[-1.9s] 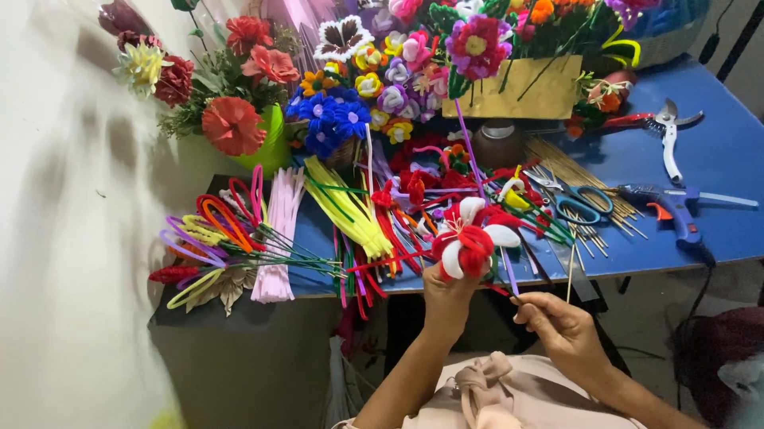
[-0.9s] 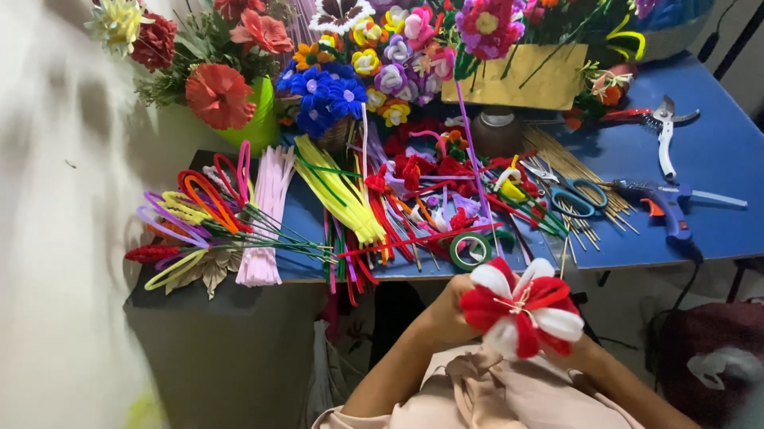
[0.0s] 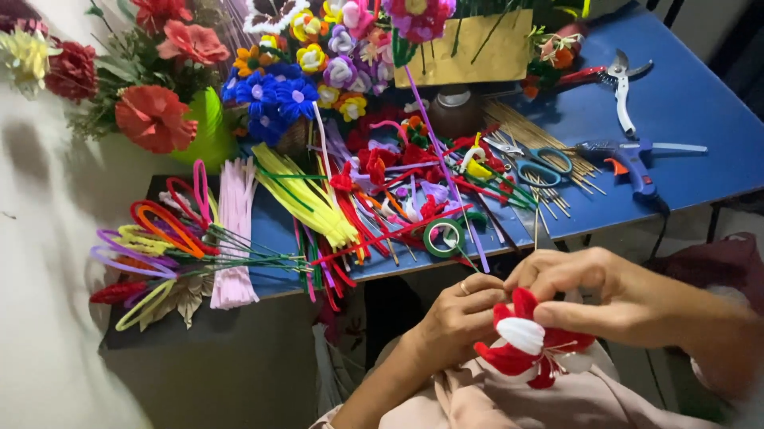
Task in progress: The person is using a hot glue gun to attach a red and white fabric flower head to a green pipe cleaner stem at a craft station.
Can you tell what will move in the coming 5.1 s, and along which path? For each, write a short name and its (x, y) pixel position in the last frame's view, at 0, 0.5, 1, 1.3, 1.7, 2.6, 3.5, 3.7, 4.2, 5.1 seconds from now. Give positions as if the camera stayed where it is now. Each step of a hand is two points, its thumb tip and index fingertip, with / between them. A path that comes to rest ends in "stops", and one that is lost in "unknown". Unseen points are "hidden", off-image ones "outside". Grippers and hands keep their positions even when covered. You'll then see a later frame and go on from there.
red and white flower on green stem: (534, 342) (471, 273) (477, 271) (483, 269) (488, 278) (507, 308) (482, 303) (484, 310) (518, 316) (500, 316)
left hand: (515, 328)/(513, 315) (501, 303)/(491, 299) (484, 286)/(474, 295) (478, 285)/(465, 299) (491, 294)/(478, 307) (497, 313)/(487, 309) (511, 311)/(499, 305) (516, 313)/(503, 308) (505, 320)/(504, 312) (483, 319)/(488, 284)
right hand: (532, 314)/(519, 330) (546, 269)/(536, 261) (528, 271)/(522, 265) (548, 297)/(520, 274) (525, 296)/(517, 279) (545, 285)/(519, 298) (541, 264)/(544, 303) (522, 268)/(482, 278) (527, 257)/(513, 287) (542, 293)/(550, 299)

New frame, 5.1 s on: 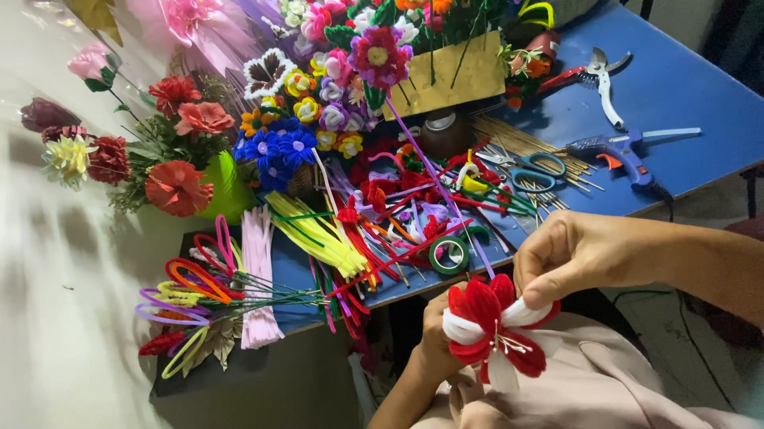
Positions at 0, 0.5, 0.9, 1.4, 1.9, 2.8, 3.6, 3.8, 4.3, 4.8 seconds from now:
red and white flower on green stem: (497, 330) (472, 322) (484, 309) (465, 285) (461, 269) (474, 254) (459, 234) (443, 235) (369, 221) (350, 234)
left hand: (482, 334)/(484, 299) (450, 313)/(476, 271) (477, 312)/(464, 284) (454, 291)/(452, 255) (463, 278)/(451, 309) (466, 277)/(461, 290) (451, 263)/(455, 277) (436, 250)/(450, 250) (384, 242)/(385, 245) (374, 243)/(371, 241)
right hand: (529, 303)/(540, 307) (524, 258)/(504, 274) (535, 305)/(521, 311) (513, 317)/(510, 305) (527, 287)/(523, 265) (480, 287)/(479, 290) (468, 282)/(459, 291) (463, 283)/(455, 295) (452, 266)/(433, 270) (462, 290)/(449, 290)

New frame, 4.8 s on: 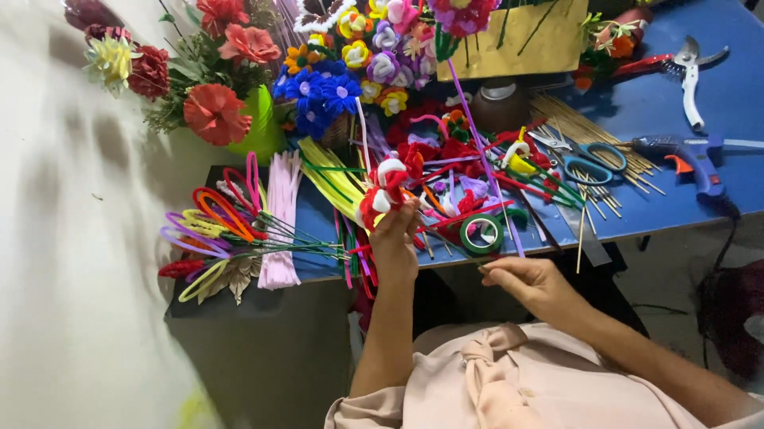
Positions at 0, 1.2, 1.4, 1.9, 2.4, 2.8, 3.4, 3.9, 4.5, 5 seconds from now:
red and white flower on green stem: (387, 194) (347, 231) (354, 227) (362, 226) (353, 222) (358, 224) (351, 225) (329, 228) (426, 255) (418, 248)
red pipe cleaner piece: (499, 170) (469, 166) (484, 159) (483, 161) (481, 162) hidden hidden hidden hidden hidden
left hand: (410, 208)/(407, 205) (363, 246)/(374, 238) (369, 244)/(380, 235) (376, 240)/(389, 236) (370, 238)/(382, 232) (373, 239)/(386, 236) (367, 241)/(380, 237) (347, 245)/(358, 241) (427, 269)/(416, 257) (422, 266)/(420, 264)
right hand: (495, 272)/(480, 269) (474, 173)/(469, 169) (488, 162)/(485, 155) (470, 202)/(471, 203) (489, 166)/(491, 162) (459, 191)/(462, 188) (468, 169)/(468, 166) (460, 177)/(466, 178) (482, 198)/(476, 199) (482, 179)/(473, 169)

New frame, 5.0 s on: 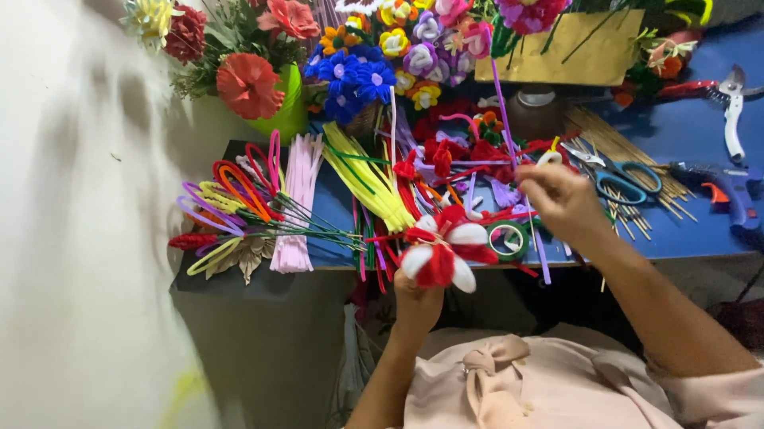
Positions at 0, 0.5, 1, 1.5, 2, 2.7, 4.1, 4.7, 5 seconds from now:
red and white flower on green stem: (444, 248) (427, 240) (403, 245) (368, 238) (361, 239) (359, 237) (354, 239) (355, 237) (341, 239)
green floral tape roll: (507, 240) (507, 240) (507, 240) (507, 240) (507, 240) (507, 240) (499, 242) (513, 221) (513, 221)
yellow and white pipe cleaner piece: (550, 158) (550, 158) (550, 158) (550, 158) (553, 174) (567, 169) (546, 192) stops
left hand: (446, 266)/(444, 264) (431, 262)/(440, 250) (423, 257)/(412, 249) (382, 246)/(391, 248) (374, 250)/(386, 248) (370, 248)/(383, 243) (367, 250)/(379, 247) (365, 247)/(378, 242) (354, 250)/(366, 243)
right hand: (519, 185)/(511, 173) (463, 290)/(454, 287) (543, 236)/(530, 234) (544, 208)/(549, 214) (559, 181)/(559, 179) (580, 165)/(572, 169) (512, 238)/(518, 238) (546, 185)/(547, 191) (526, 173)/(526, 153)

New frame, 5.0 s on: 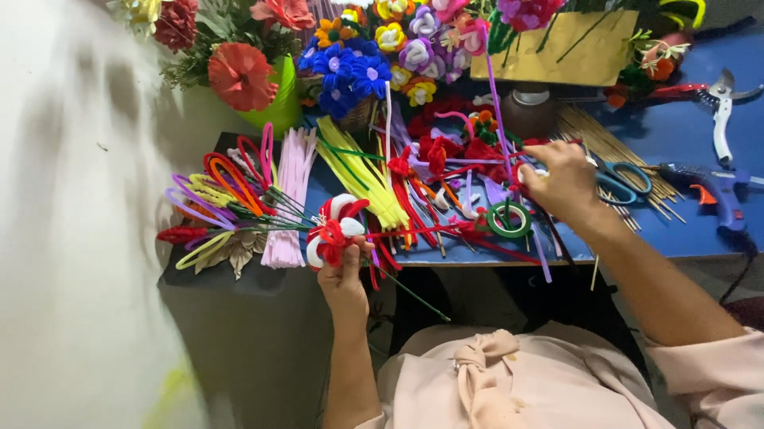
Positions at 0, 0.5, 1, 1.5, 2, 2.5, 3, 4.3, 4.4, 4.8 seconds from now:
red and white flower on green stem: (337, 232) (342, 235) (341, 233) (343, 232) (355, 231) (400, 215) (355, 213) stops
bent pale pink pipe cleaner: hidden hidden (456, 137) (466, 136) (476, 148) hidden hidden hidden hidden hidden
left hand: (350, 243)/(362, 237) (356, 247)/(368, 241) (355, 247)/(366, 239) (354, 246)/(368, 237) (365, 244)/(379, 240) (408, 234)/(416, 230) (363, 235)/(370, 227) stops
right hand: (522, 170)/(523, 150) (424, 192)/(425, 194) (489, 118)/(488, 110) (518, 117)/(516, 112) (517, 113)/(517, 107) (454, 227)/(444, 204) (473, 210)/(476, 208) (481, 212)/(483, 205) (485, 193)/(491, 196) (468, 193)/(471, 194)

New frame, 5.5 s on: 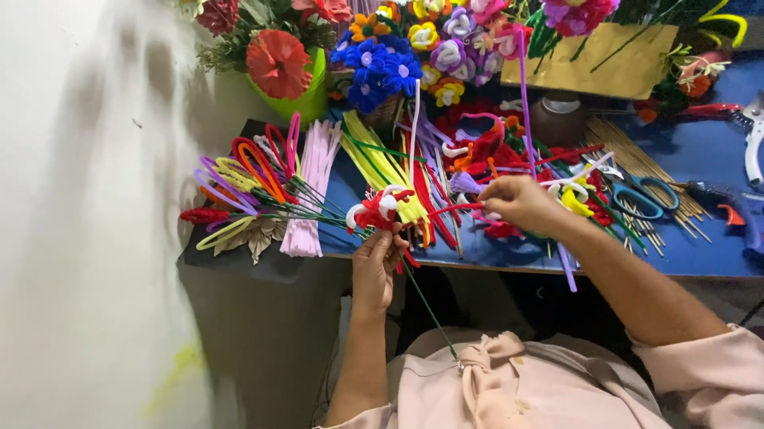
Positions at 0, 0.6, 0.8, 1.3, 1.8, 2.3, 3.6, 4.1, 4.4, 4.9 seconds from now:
red and white flower on green stem: (380, 210) (421, 196) (470, 199) (495, 201) (501, 202) (497, 210) (502, 206) (497, 212) (501, 209) (509, 225)
left hand: (388, 231)/(397, 224) (422, 226)/(427, 223) (459, 227)/(463, 219) (481, 230)/(489, 228) (489, 225)/(500, 235) (475, 222)/(485, 233) (483, 228)/(489, 233) (484, 232)/(487, 239) (483, 228)/(483, 245) (501, 247)/(493, 229)
right hand: (488, 207)/(480, 198) (505, 205)/(495, 182) (486, 232)/(486, 223) (496, 229)/(497, 226) (497, 232)/(502, 231) (498, 232)/(500, 237) (503, 227)/(505, 219) (507, 237)/(505, 232) (502, 231)/(508, 227) (507, 240)/(517, 233)

